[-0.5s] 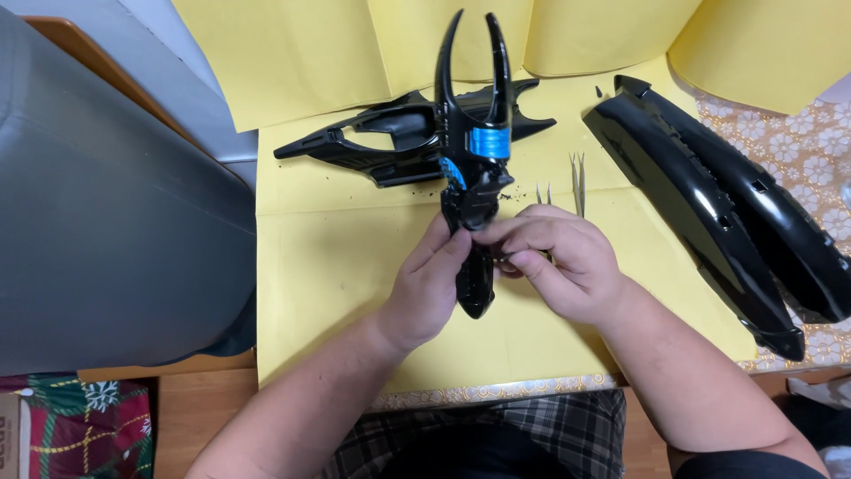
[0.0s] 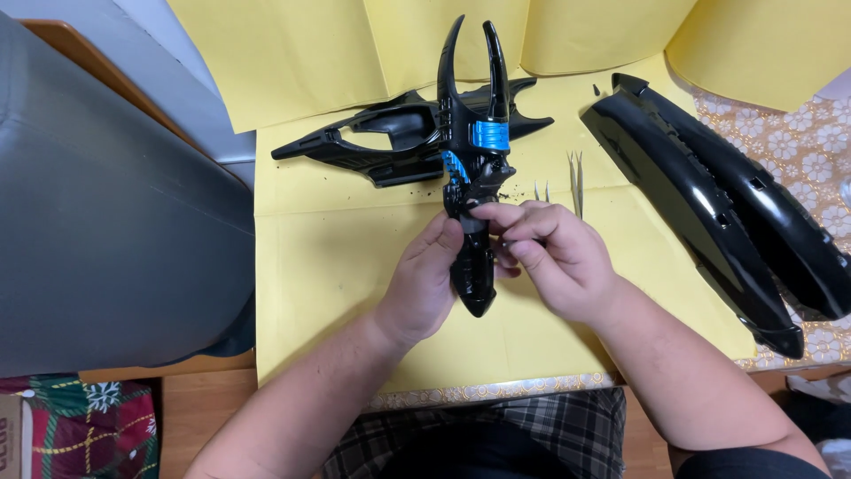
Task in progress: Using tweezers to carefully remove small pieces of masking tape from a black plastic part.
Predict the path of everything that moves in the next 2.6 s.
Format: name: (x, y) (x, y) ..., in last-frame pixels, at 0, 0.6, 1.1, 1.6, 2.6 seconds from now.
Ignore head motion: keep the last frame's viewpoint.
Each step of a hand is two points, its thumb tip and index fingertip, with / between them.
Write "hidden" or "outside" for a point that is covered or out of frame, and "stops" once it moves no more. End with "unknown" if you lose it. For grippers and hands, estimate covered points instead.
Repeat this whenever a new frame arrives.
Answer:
black pronged plastic model part with blue panels: (475, 170) (446, 190) (425, 238) stops
small metal tweezers: (508, 243) (511, 258) (506, 263) (501, 258) (499, 256)
left hand: (458, 223)/(496, 215) (510, 265)/(512, 215) (502, 264)/(488, 216) (496, 262)/(479, 210) (501, 262)/(485, 216)
right hand: (517, 239)/(508, 243) (519, 253)/(515, 248) (515, 259)/(513, 267) (509, 263)/(508, 255) (506, 263)/(505, 255)

